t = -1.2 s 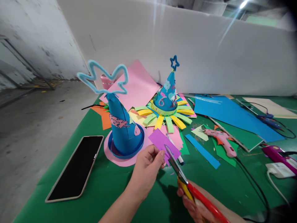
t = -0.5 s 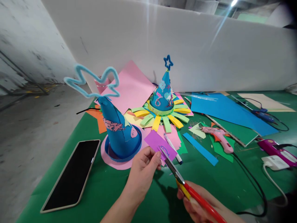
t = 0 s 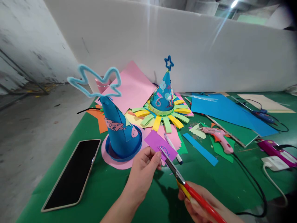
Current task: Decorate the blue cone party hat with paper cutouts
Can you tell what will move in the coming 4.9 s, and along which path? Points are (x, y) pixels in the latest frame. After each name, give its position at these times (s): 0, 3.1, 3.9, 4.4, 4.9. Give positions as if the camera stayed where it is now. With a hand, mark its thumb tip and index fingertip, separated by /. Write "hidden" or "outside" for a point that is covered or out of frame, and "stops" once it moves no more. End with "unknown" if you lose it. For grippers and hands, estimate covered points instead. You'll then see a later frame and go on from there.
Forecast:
scissors with red and yellow handles: (184, 184) hidden (210, 191) (196, 157) (193, 157)
purple paper with a blue drawing: (161, 147) (162, 151) (164, 152) (178, 168) (177, 160)
left hand: (161, 152)/(159, 162) (165, 156)/(161, 165) (161, 153)/(158, 163) (174, 164)/(169, 173) (182, 171)/(176, 167)

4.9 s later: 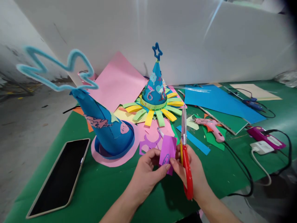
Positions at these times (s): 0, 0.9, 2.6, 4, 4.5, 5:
scissors with red and yellow handles: (184, 149) (181, 147) (183, 181) (175, 179) stops
purple paper with a blue drawing: (168, 154) (167, 149) (153, 146) (156, 151) (159, 153) (157, 151)
left hand: (172, 165)/(167, 161) (166, 159)/(165, 164) (150, 149)/(150, 161) (156, 154)/(151, 166) stops
right hand: (167, 157)/(176, 153) (164, 156)/(174, 151) (187, 193)/(182, 196) (178, 197)/(171, 197) (175, 206)/(169, 183) (181, 197)/(175, 196)

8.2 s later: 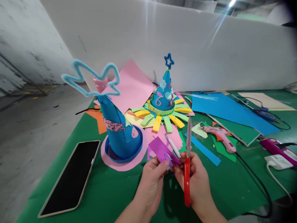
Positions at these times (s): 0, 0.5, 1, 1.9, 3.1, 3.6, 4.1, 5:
scissors with red and yellow handles: (187, 160) (183, 163) (181, 166) (199, 147) (193, 160) (192, 172) (191, 185) (190, 183)
purple paper with a blue drawing: (164, 153) (167, 148) (166, 149) (179, 163) (162, 146) (161, 145) (165, 148) (167, 151)
left hand: (172, 161)/(172, 160) (168, 159)/(168, 163) (167, 157)/(161, 158) (176, 164)/(170, 169) (159, 152)/(159, 155) (156, 151)/(156, 156) (160, 154)/(159, 161) (165, 156)/(163, 164)
right hand: (173, 166)/(180, 157) (168, 165)/(177, 158) (171, 168)/(177, 160) (181, 148)/(189, 148) (190, 169)/(186, 158) unknown

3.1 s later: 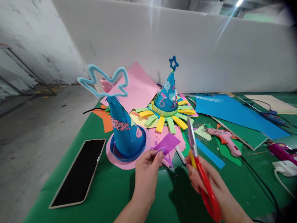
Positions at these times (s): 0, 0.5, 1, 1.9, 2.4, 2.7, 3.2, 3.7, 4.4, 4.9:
scissors with red and yellow handles: (196, 161) (195, 174) (194, 186) (193, 184) (193, 184) (196, 177) (191, 148) (183, 160) (182, 171) (181, 171)
purple paper with a blue drawing: (166, 146) (165, 145) (169, 148) (170, 151) (171, 151) (169, 158) (175, 162) (163, 155) (158, 153) (159, 153)
left hand: (163, 152)/(163, 155) (159, 150)/(160, 156) (164, 154)/(162, 161) (168, 156)/(167, 164) (168, 157)/(166, 165) (170, 156)/(169, 165) (178, 164)/(179, 171) (164, 155)/(163, 160) (159, 152)/(159, 158) (160, 153)/(160, 159)

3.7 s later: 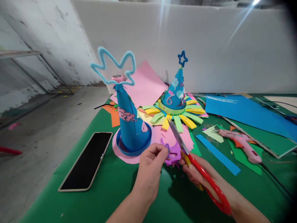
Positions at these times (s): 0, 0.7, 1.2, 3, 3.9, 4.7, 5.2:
scissors with red and yellow handles: (189, 158) (188, 170) (187, 169) (192, 139) (195, 144) (199, 173) (200, 176)
purple paper with a blue drawing: (168, 149) (163, 147) (163, 148) (172, 153) (177, 160) (166, 150) (167, 150)
left hand: (168, 149)/(168, 155) (164, 146)/(163, 152) (164, 147)/(164, 154) (177, 153)/(174, 159) (183, 161)/(179, 164) (170, 149)/(168, 152) (172, 150)/(167, 152)
right hand: (186, 165)/(182, 161) (195, 185)/(181, 174) (193, 185)/(180, 176) (178, 149)/(183, 148) (179, 156)/(186, 151) (205, 187)/(191, 176) (206, 192)/(195, 187)

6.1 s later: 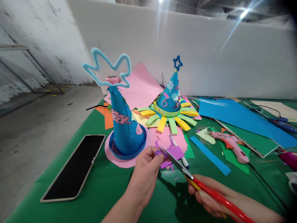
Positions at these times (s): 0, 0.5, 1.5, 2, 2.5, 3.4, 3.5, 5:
scissors with red and yellow handles: (193, 179) (193, 179) (190, 176) (189, 172) (190, 173) (194, 175) (194, 175) (183, 141)
purple paper with a blue drawing: (161, 154) (161, 154) (161, 150) (164, 151) (165, 153) (167, 155) (167, 155) (178, 164)
left hand: (167, 154)/(162, 157) (167, 154)/(162, 156) (163, 150)/(162, 152) (167, 153)/(166, 157) (167, 153)/(166, 157) (169, 155)/(168, 161) (170, 155)/(168, 161) (179, 164)/(183, 171)
right hand: (198, 192)/(196, 198) (196, 191)/(195, 202) (193, 191)/(183, 188) (190, 185)/(182, 185) (188, 182)/(182, 186) (196, 185)/(190, 189) (198, 186)/(190, 189) (173, 155)/(178, 148)

